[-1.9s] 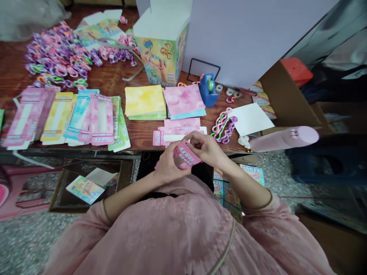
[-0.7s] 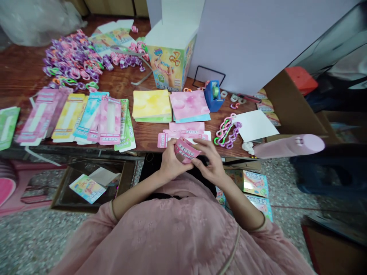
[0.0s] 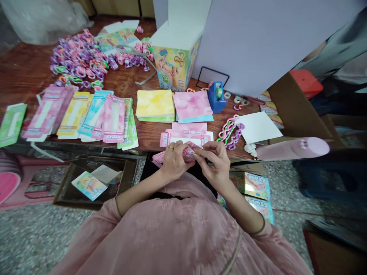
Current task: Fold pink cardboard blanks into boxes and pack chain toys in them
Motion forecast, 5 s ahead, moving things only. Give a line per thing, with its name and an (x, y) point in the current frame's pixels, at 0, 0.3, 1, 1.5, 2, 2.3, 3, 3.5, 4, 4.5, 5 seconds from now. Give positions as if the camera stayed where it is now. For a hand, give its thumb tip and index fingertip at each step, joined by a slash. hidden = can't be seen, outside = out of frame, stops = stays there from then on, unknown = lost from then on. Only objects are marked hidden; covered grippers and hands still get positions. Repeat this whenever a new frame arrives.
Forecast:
folded pink window box: (179, 154) (179, 156) (180, 154) (181, 156) (186, 154) (175, 145) (175, 145) (175, 141) (174, 140) (176, 142) (175, 143)
left hand: (196, 157)/(189, 144) (194, 161)/(190, 151) (192, 158)/(190, 150) (194, 162)/(184, 154) (191, 159)/(184, 149) (182, 148)/(170, 138) (182, 146)/(171, 135) (182, 142)/(169, 131) (183, 141)/(168, 130) (183, 144)/(169, 135) (186, 148)/(170, 132)
right hand: (197, 154)/(194, 151) (193, 155)/(198, 157) (193, 152)/(199, 145) (195, 156)/(193, 159) (187, 153)/(192, 152) (224, 107)/(221, 114) (223, 97)/(223, 101) (223, 105)/(222, 108) (188, 134)/(190, 140) (182, 137)/(186, 145) (183, 140)/(185, 145)

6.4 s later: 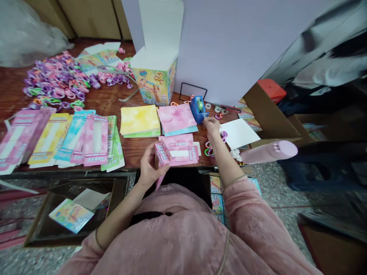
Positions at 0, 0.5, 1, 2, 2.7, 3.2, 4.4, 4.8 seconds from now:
folded pink window box: (162, 157) (174, 168) (179, 184) (186, 199) (107, 134) (114, 137) stops
flat pink window box blank: (179, 153) (179, 153) (179, 153) (179, 153) (179, 153) (169, 154) (29, 112) (12, 139)
pink marbled card sheet: (177, 138) (177, 138) (177, 138) (177, 138) (177, 138) (177, 138) (177, 138) (177, 152)
left hand: (169, 165)/(158, 144) (172, 188)/(175, 157) (174, 209)/(180, 174) (165, 240)/(179, 170) (112, 108)/(108, 110) (163, 157)/(156, 145) (25, 128)/(26, 122) (11, 128)/(7, 134)
right hand: (202, 117)/(205, 121) (191, 124)/(193, 128) (185, 174)/(191, 171) (172, 187)/(172, 178) (183, 154)/(184, 138) (183, 157)/(184, 135) (190, 147)/(191, 138) (188, 146)/(189, 143)

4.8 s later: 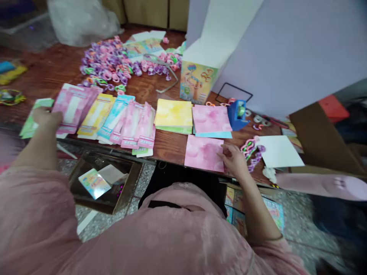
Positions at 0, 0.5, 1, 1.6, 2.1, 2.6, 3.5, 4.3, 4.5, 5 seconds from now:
left hand: (71, 99)/(66, 104) (115, 98)/(105, 91) (191, 151)/(188, 138) (194, 161)/(193, 154) (195, 164)/(193, 154) (192, 162)/(192, 151) (194, 133)/(197, 127) (196, 128)/(199, 129) (197, 131)/(198, 130) (199, 131)/(200, 130)
right hand: (218, 151)/(219, 147) (211, 149)/(219, 141) (219, 146)/(223, 140) (213, 131)/(211, 126) (217, 129)/(212, 128) (213, 130)/(209, 123) (213, 129)/(211, 126) stops

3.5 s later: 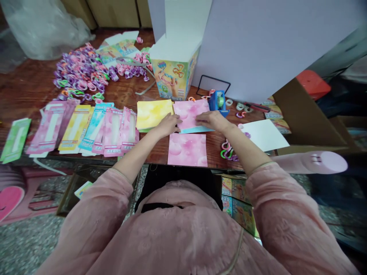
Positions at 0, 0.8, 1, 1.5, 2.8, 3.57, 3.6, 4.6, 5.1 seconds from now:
pink marbled card sheet: (192, 114) (192, 113) (193, 113) (192, 114) (188, 135) (189, 148) stops
left hand: (179, 131)/(181, 125) (179, 126)/(183, 126) (180, 129)/(182, 127) (182, 129)/(183, 127) (175, 133)/(175, 129) (182, 146)/(179, 148) (182, 146)/(179, 148) (176, 147)/(169, 143) (177, 149)/(170, 143)
right hand: (196, 124)/(194, 122) (196, 127)/(194, 123) (197, 126)/(195, 123) (197, 125)/(194, 123) (215, 134)/(221, 117) (202, 144)/(209, 130) (202, 145)/(205, 133) (203, 144)/(203, 136) (200, 138)/(202, 134)

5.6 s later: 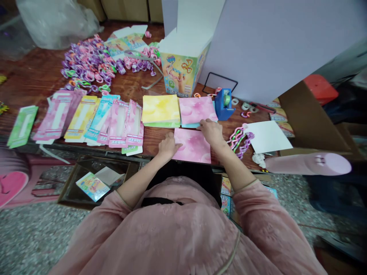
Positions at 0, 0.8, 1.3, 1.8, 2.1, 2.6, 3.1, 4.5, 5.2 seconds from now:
pink marbled card sheet: (192, 145) (192, 146) (191, 146) (191, 146) (191, 146) (193, 135) (191, 139) stops
left hand: (180, 145)/(174, 138) (180, 146)/(176, 136) (180, 147)/(180, 131) (180, 140)/(184, 131) (181, 139)/(183, 131) (185, 130)/(179, 123) (184, 131)/(180, 129) (180, 149)/(180, 145) (178, 148)/(182, 149)
right hand: (199, 127)/(200, 126) (193, 136)/(192, 130) (194, 138)/(192, 132) (198, 141)/(197, 133) (198, 139)/(198, 131) (206, 137)/(207, 130) (202, 146)/(212, 130) (196, 147)/(194, 145) (198, 148)/(193, 147)

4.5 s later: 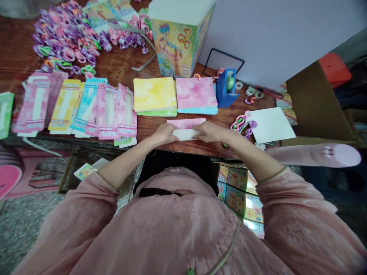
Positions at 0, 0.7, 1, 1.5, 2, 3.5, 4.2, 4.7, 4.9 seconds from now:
pink marbled card sheet: (186, 129) (187, 129) (187, 130) (187, 128) (187, 128) (188, 139) (187, 147) (187, 143) (189, 136)
left hand: (177, 140)/(177, 135) (175, 139)/(179, 139) (184, 147)/(181, 138) (179, 138)/(181, 134) (185, 137)/(181, 135) (181, 139)/(179, 128) (176, 134)/(182, 136) (176, 132)/(180, 132) (176, 124)/(181, 124)
right hand: (194, 137)/(191, 135) (196, 139)/(191, 138) (196, 142)/(189, 136) (197, 135)/(190, 133) (189, 137)/(186, 134) (196, 136)/(196, 127) (197, 141)/(194, 143) (200, 139)/(196, 137) (199, 131)/(196, 131)

